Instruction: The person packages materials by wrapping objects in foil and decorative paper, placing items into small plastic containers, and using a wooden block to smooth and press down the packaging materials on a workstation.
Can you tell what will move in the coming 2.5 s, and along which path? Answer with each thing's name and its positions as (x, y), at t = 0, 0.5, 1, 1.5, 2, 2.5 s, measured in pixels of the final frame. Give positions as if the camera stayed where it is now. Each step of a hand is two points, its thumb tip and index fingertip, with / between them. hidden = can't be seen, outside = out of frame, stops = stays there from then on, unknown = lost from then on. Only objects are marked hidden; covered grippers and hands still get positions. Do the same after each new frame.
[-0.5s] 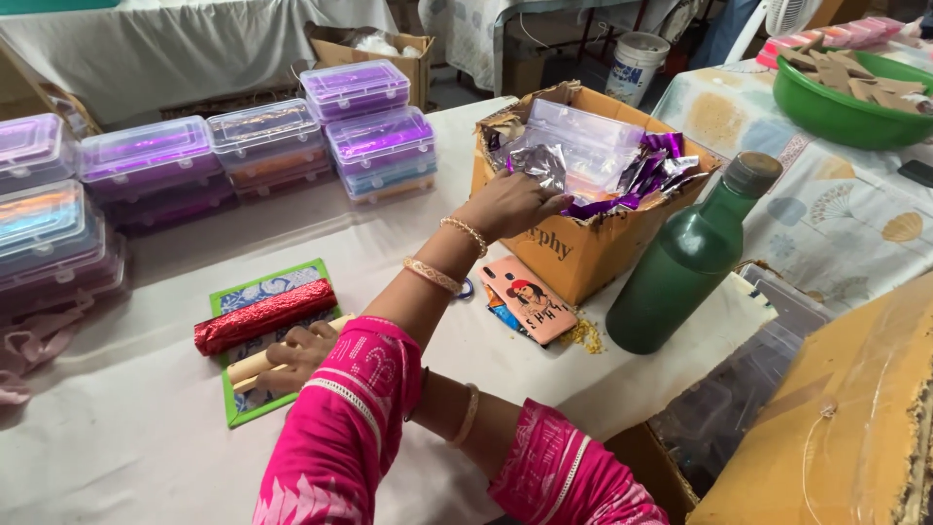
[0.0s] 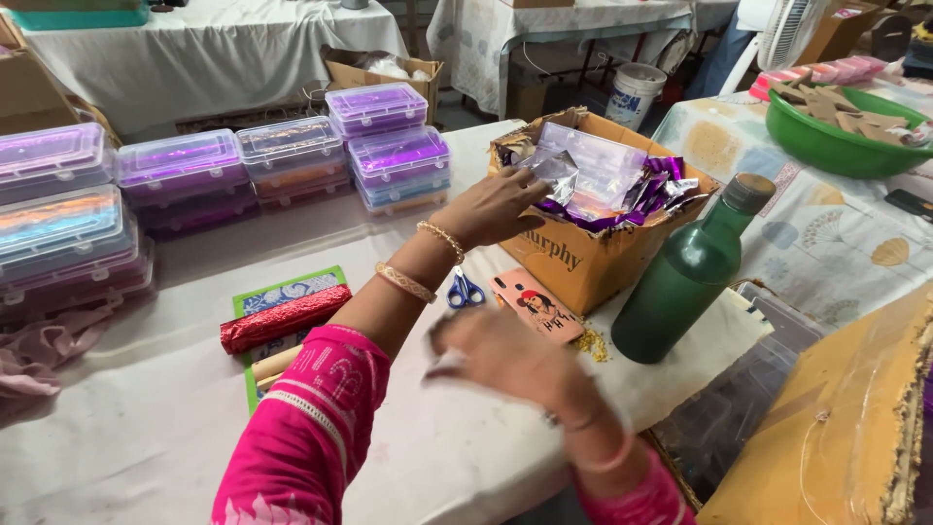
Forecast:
clear plastic container: (589, 166) (576, 157) (585, 137) (573, 138) stops
crumpled purple foil: (590, 222) (590, 222) (590, 222) (590, 222) (568, 193) (560, 172)
crumpled silver foil: (551, 175) (514, 156) (511, 144) stops
left hand: (545, 226)/(548, 195) (577, 205)/(578, 171) (552, 202)/(525, 217) (541, 188)/(539, 193) (546, 207)/(570, 199) (543, 169)/(549, 156)
right hand: (424, 380)/(437, 351) (575, 180)/(576, 163) (588, 165)/(597, 147) (608, 154)/(608, 143) (607, 158)/(606, 151) (607, 161)/(602, 155)

